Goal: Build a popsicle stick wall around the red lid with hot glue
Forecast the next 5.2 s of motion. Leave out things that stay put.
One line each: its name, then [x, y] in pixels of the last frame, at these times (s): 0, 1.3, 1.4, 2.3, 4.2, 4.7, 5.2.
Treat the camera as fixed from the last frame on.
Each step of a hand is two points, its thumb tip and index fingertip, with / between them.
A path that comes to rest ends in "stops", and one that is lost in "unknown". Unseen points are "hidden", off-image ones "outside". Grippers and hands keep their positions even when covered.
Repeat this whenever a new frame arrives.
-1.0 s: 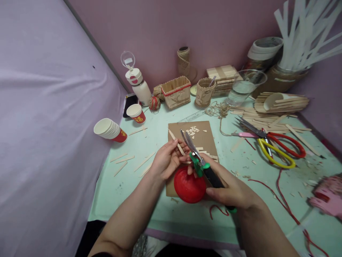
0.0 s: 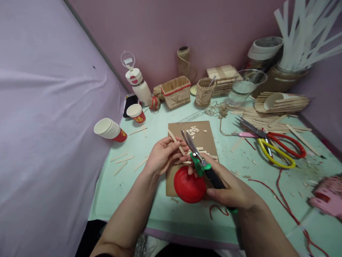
green and black pruning shears: [201, 163] [200, 164] [200, 164] [214, 162] [217, 160] stops
trimmed popsicle stick: [177, 143] [177, 143] [177, 143] [174, 152] hidden hidden hidden
left hand: [182, 142]/[181, 141] [184, 143]/[183, 142] [184, 143]/[183, 141] [175, 156]/[177, 154] [115, 154]/[117, 156] [114, 155]/[116, 155] [129, 160]/[129, 160]
right hand: [208, 192]/[187, 157] [206, 191]/[187, 157] [207, 191]/[187, 158] [225, 198]/[198, 156] [222, 188]/[199, 158] unknown

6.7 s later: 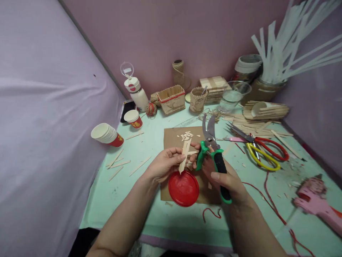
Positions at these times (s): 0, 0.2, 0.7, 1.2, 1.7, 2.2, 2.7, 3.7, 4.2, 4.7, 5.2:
green and black pruning shears: [212, 153] [207, 151] [204, 152] [205, 152] [203, 152] [204, 155] [207, 157] [196, 161] [196, 160] [198, 161] [213, 157]
trimmed popsicle stick: [184, 156] [183, 157] [185, 159] [184, 159] [185, 158] [185, 162] [174, 150] [174, 149] [173, 147] [175, 152] hidden
popsicle stick: [187, 151] [186, 154] [188, 156] [186, 157] [185, 157] [185, 159] [173, 149] [174, 148] [173, 146] hidden hidden
left hand: [189, 156]/[185, 155] [187, 158]/[184, 156] [189, 159]/[184, 157] [190, 158]/[185, 156] [187, 156]/[190, 157] [186, 158]/[189, 156] [173, 145]/[172, 147] [178, 149]/[176, 148] [177, 149]/[176, 148] [173, 153]/[177, 148] [181, 155]/[187, 153]
right hand: [211, 173]/[197, 145] [208, 171]/[196, 147] [205, 171]/[195, 148] [206, 169]/[193, 147] [203, 171]/[191, 148] [205, 176]/[192, 152] [212, 184]/[194, 155] [198, 185]/[188, 151] [197, 185]/[187, 150] [200, 184]/[188, 152] [202, 175]/[199, 146]

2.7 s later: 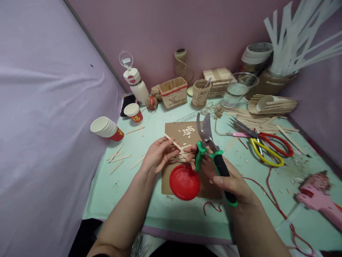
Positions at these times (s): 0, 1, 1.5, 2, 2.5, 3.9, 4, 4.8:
green and black pruning shears: [211, 152] [198, 155] [199, 155] [200, 155] [217, 151] [238, 174] [241, 177] [233, 176]
trimmed popsicle stick: [175, 145] [176, 143] [174, 142] [176, 146] hidden [201, 186] [202, 187] [189, 173]
popsicle stick: [174, 143] [175, 142] [174, 140] hidden hidden [203, 183] [203, 184] [190, 169]
left hand: [175, 139]/[173, 141] [180, 143]/[177, 142] [178, 144]/[177, 142] [174, 147]/[178, 142] [183, 150]/[188, 147] [203, 175]/[210, 184] [206, 177]/[213, 186] [195, 171]/[194, 175]
right hand: [215, 179]/[196, 150] [200, 180]/[190, 145] [200, 180]/[189, 145] [202, 178]/[190, 146] [204, 169]/[202, 140] [270, 216]/[213, 164] [274, 222]/[215, 163] [238, 216]/[205, 161]

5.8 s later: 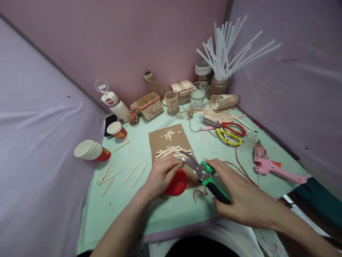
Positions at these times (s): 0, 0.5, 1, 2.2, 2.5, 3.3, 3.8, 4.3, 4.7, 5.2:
green and black pruning shears: [206, 175] [215, 180] [241, 194] [198, 126] [199, 126] [197, 126] [186, 135] [183, 134] [191, 136] [194, 133]
trimmed popsicle stick: [181, 161] [192, 166] [218, 178] [162, 146] [162, 146] [170, 153] [176, 158] [184, 168] [177, 166] [136, 175]
popsicle stick: [183, 160] [194, 166] [222, 176] [164, 144] [164, 144] [163, 147] hidden hidden hidden hidden
left hand: [180, 165]/[183, 170] [191, 168]/[196, 171] [219, 180]/[218, 190] [163, 146]/[166, 149] [161, 147]/[164, 147] [159, 148]/[161, 148] [188, 169]/[183, 160] [186, 170]/[188, 172] [179, 170]/[183, 166] [138, 179]/[138, 180]
right hand: [217, 196]/[202, 172] [222, 204]/[210, 180] [254, 225]/[249, 216] [190, 133]/[193, 125] [194, 133]/[192, 126] [196, 132]/[193, 127] [176, 147]/[181, 132] [172, 153]/[175, 138] [180, 145]/[187, 127] [183, 142]/[187, 127]

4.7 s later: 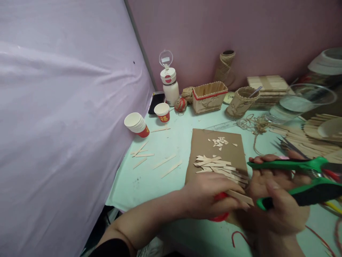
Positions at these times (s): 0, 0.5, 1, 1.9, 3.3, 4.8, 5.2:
green and black pruning shears: [305, 177] [314, 176] [332, 174] [287, 163] [279, 165] [249, 168] [241, 172]
trimmed popsicle stick: [239, 197] [169, 166] [169, 164] [212, 154] [223, 180] [203, 148] [203, 149]
popsicle stick: [172, 170] [174, 167] [181, 164] [233, 166] [226, 179] [201, 144] [201, 146]
left hand: [245, 207]/[248, 202] [170, 172]/[169, 172] [177, 169]/[175, 173] [218, 151]/[224, 156] [223, 175]/[240, 170] [202, 141]/[209, 145] [203, 143]/[210, 146]
right hand: [265, 176]/[294, 156] [271, 174]/[297, 157] [273, 178]/[289, 159] [272, 187]/[253, 154] [297, 186]/[250, 162] [248, 193]/[229, 165] [243, 202]/[223, 169]

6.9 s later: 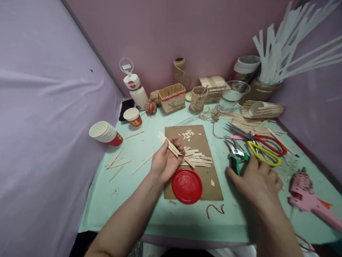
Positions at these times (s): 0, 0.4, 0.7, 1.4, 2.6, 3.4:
trimmed popsicle stick: [169, 147] [175, 149] [176, 151] [174, 149] [181, 147] [182, 149]
popsicle stick: [171, 144] [177, 147] [179, 144] [175, 147] [183, 146] [181, 148]
left hand: [168, 139]/[176, 139] [174, 142]/[183, 143] [178, 144]/[186, 144] [177, 143]/[179, 152] [187, 148]/[186, 147] [184, 146]/[184, 148]
right hand: [229, 165]/[250, 156] [193, 158]/[190, 159] [192, 157]/[191, 158] [185, 161]/[182, 158] [190, 159]/[188, 156] [191, 164]/[186, 156]

